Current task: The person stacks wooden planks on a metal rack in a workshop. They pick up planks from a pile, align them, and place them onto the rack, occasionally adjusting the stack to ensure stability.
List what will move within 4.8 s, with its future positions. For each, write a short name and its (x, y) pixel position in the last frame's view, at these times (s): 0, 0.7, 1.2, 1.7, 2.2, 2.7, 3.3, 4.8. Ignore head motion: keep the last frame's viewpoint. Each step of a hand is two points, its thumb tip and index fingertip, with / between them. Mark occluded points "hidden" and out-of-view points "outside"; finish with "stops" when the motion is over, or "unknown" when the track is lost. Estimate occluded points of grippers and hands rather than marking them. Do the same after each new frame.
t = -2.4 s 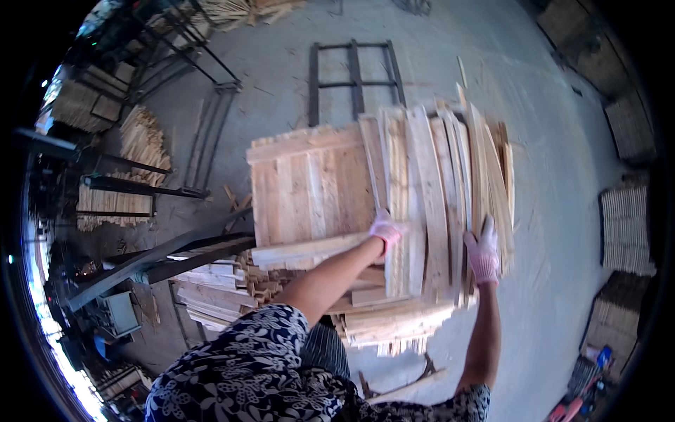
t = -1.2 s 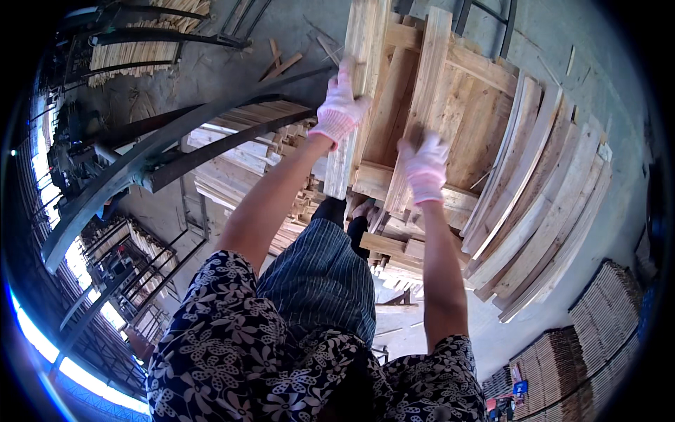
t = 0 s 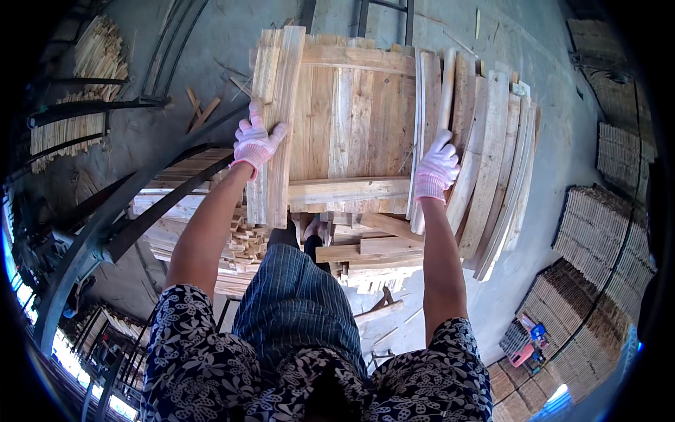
whitish plank: (487, 158) (474, 164) (299, 124) stops
orange-brown plank: hidden hidden hidden hidden (385, 120) (318, 127) stops
cream plank: hidden hidden hidden (427, 128) (377, 131) (421, 141) (399, 134) (337, 132)
knotty tan plank: hidden hidden hidden hidden hidden hidden (407, 93) (362, 126)
left hand: (281, 126)/(250, 102) (284, 126)/(253, 101) (283, 129)/(247, 103) (286, 129)/(249, 103) (253, 144)/(240, 140) (258, 149)/(234, 149) (254, 147)/(242, 144) (268, 100)/(239, 103)
right hand: (435, 151)/(450, 134) (468, 179)/(500, 169) (280, 144)/(297, 120) (421, 145)/(432, 120) (367, 131)/(391, 110) (399, 148)/(434, 128) (389, 143)/(403, 109) (344, 127)/(373, 104)

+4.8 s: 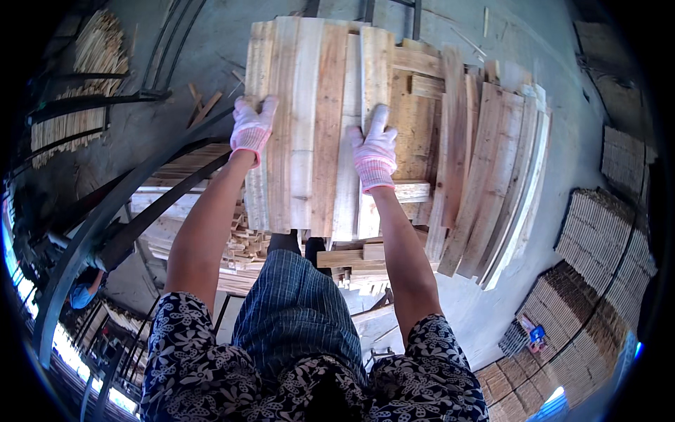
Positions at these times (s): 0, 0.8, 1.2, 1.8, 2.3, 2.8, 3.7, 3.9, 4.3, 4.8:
pale knotty plank: (480, 174) (481, 174) (449, 148) (394, 142) stops
bunch of pale planks: hidden hidden hidden (429, 149) (433, 147) (523, 185) (517, 190) (512, 183) (501, 184) (444, 143)
reddish-orange plank: hidden hidden hidden hidden (463, 147) (463, 147) (443, 154) (383, 159) (318, 151) (323, 144)
long pale grained plank: hidden hidden hidden hidden hidden (445, 150) (423, 146) (363, 150) (299, 147) (306, 142)
left hand: (274, 96)/(244, 98) (271, 99)/(232, 97) (268, 101)/(229, 99) (273, 97)/(233, 96) (265, 97)/(228, 96) (460, 171)/(419, 138) (458, 158)/(418, 134) (398, 156)/(344, 126) (328, 136)/(281, 117) (334, 143)/(286, 121)
right hand: (354, 129)/(387, 105) (476, 188)/(499, 175) (438, 162)/(456, 141) (383, 144)/(389, 126) (426, 164)/(439, 145) (503, 201)/(532, 186) (502, 198)/(525, 176) (498, 195)/(522, 173) (483, 191)/(521, 169) (428, 143)/(454, 126)

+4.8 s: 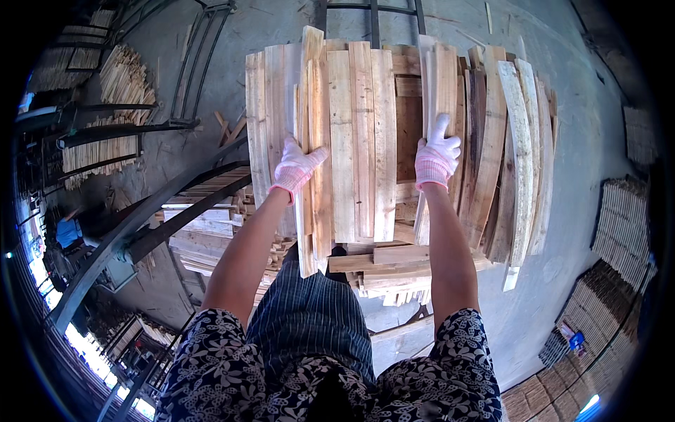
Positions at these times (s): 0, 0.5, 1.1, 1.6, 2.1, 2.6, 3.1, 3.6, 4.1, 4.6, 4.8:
bunch of pale planks: (438, 137) (434, 130) (408, 139) stops
light brown plank: hidden hidden (448, 143) (444, 145) (431, 118) (422, 128) (426, 137) stops
yellowish plank: (489, 142) (489, 142) (489, 142) (489, 142) (489, 142) (489, 142) (489, 142) (489, 137) (490, 151) (469, 149) (476, 155)
left hand: (329, 151)/(288, 136) (328, 150)/(293, 139) (329, 152)/(296, 143) (326, 153)/(289, 142) (321, 154)/(281, 141) (318, 152)/(279, 140) (325, 154)/(289, 149) (318, 153)/(283, 141) (318, 150)/(282, 137) (309, 148)/(268, 129) (418, 211)/(415, 183)
right hand: (423, 140)/(445, 118) (422, 135)/(443, 106) (400, 147)/(423, 120) (448, 168)/(449, 140) (417, 125)/(434, 109) (409, 132)/(434, 125) (422, 132)/(431, 129) (465, 175)/(492, 162) (475, 182)/(492, 165) (453, 197)/(480, 177) (459, 191)/(480, 173)

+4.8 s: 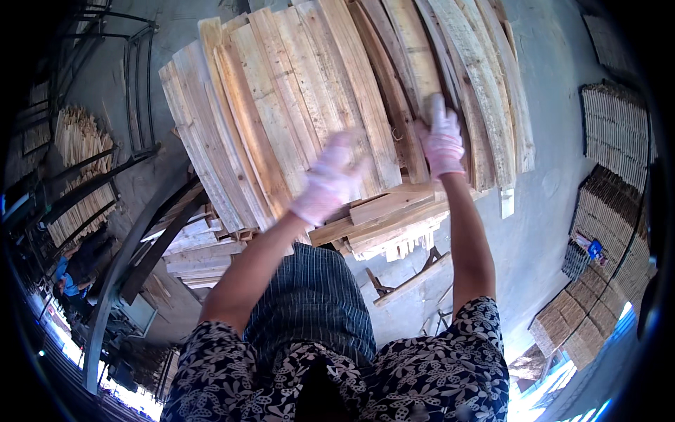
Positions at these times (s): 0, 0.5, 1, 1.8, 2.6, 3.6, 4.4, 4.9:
yellowish plank: (423, 79) (418, 74) (471, 127) (340, 125) (357, 153) (402, 64) (382, 80) (393, 85)
reddish-orange plank: (251, 132) (251, 132) (251, 132) (251, 132) (251, 132) (251, 132) (248, 134) (262, 142)
thin brown slat: (394, 95) (385, 83) (415, 119) (236, 203) hidden hidden hidden hidden
left hand: (371, 159)/(359, 129) (399, 86)/(365, 66) (414, 88)/(392, 60) (217, 161)/(233, 155) (189, 151)/(194, 127) (436, 269)/(447, 242) (275, 143)/(234, 124) (279, 151)/(241, 128)
right hand: (419, 123)/(436, 98) (412, 120)/(428, 90) (461, 191)/(469, 149) (358, 187)/(372, 151) (370, 214)/(383, 184) (412, 99)/(408, 66) (383, 104)/(408, 83) (388, 85)/(402, 71)

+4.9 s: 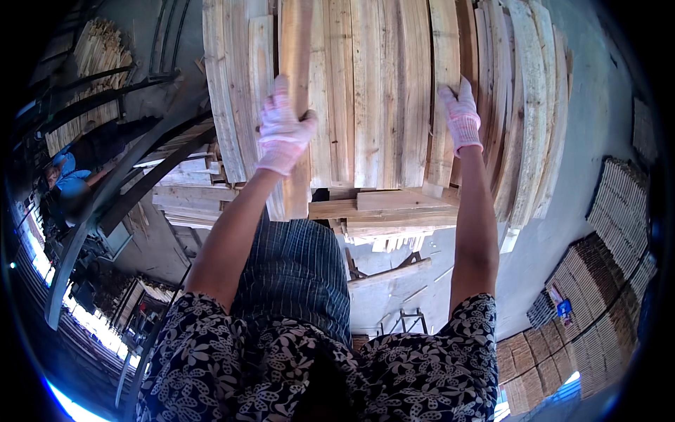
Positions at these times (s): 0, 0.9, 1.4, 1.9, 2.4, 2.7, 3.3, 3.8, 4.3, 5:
yellowish plank: (446, 90) (451, 71) (435, 71) (328, 28) outside outside outside stops
reddish-orange plank: (294, 100) (295, 76) (266, 93) (203, 131) (208, 148) (206, 156) (205, 139) (253, 199) (285, 217) (319, 191)
long pale grained plank: (264, 105) (264, 105) (253, 104) (221, 125) (225, 148) (223, 154) (235, 125) (282, 123) (305, 146) (310, 153)
left hand: (308, 114)/(276, 79) (320, 94)/(295, 64) (295, 123)/(258, 92) (235, 140)/(195, 114) (221, 128)/(211, 108) (217, 139)/(207, 121) (208, 131)/(207, 115) (270, 194)/(270, 182) (299, 214)/(305, 203) (328, 184)/(334, 172)
right hand: (439, 87)/(455, 79) (435, 85)/(459, 68) (413, 95)/(438, 72) (376, 87)/(364, 50) (377, 3)/outside (374, 4)/outside (257, 163)/(278, 129) (359, 172)/(330, 126) (346, 156)/(322, 136) (447, 78)/(468, 62)

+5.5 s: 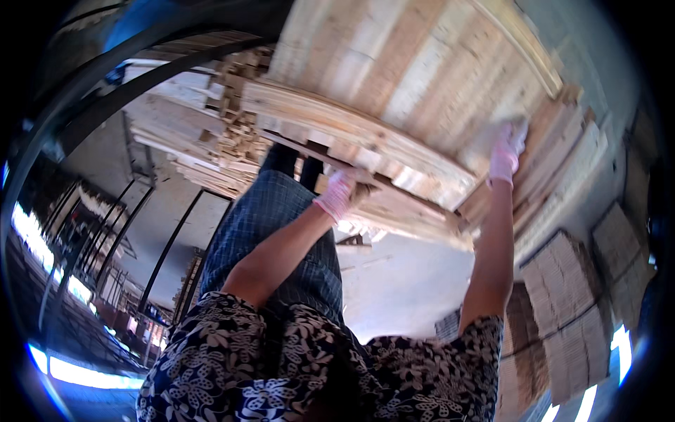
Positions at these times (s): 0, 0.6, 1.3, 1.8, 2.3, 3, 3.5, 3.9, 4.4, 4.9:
reddish-orange plank: (356, 174) (352, 166) (347, 164) (256, 152) (282, 65) (348, 26) (361, 33) (369, 34) (384, 33) (368, 35)
white rough plank: (565, 204) (565, 204) (565, 204) (565, 204) (565, 204) (565, 204) (558, 194) (559, 187) (474, 71) (503, 120)
left hand: (366, 174)/(362, 172) (352, 174)/(354, 158) (345, 162)/(347, 151) (264, 168)/(265, 152) outside/(305, 17) (387, 20)/outside (388, 37)/outside (394, 42)/outside (420, 50)/(417, 6) (448, 100)/(439, 54)
right hand: (507, 121)/(524, 121) (409, 145)/(414, 108) (492, 125)/(516, 113) (497, 135)/(503, 139) (496, 136)/(509, 145) (449, 138)/(474, 118) (520, 210)/(547, 225) (514, 205)/(538, 215) (425, 102)/(475, 109) (465, 139)/(485, 132)

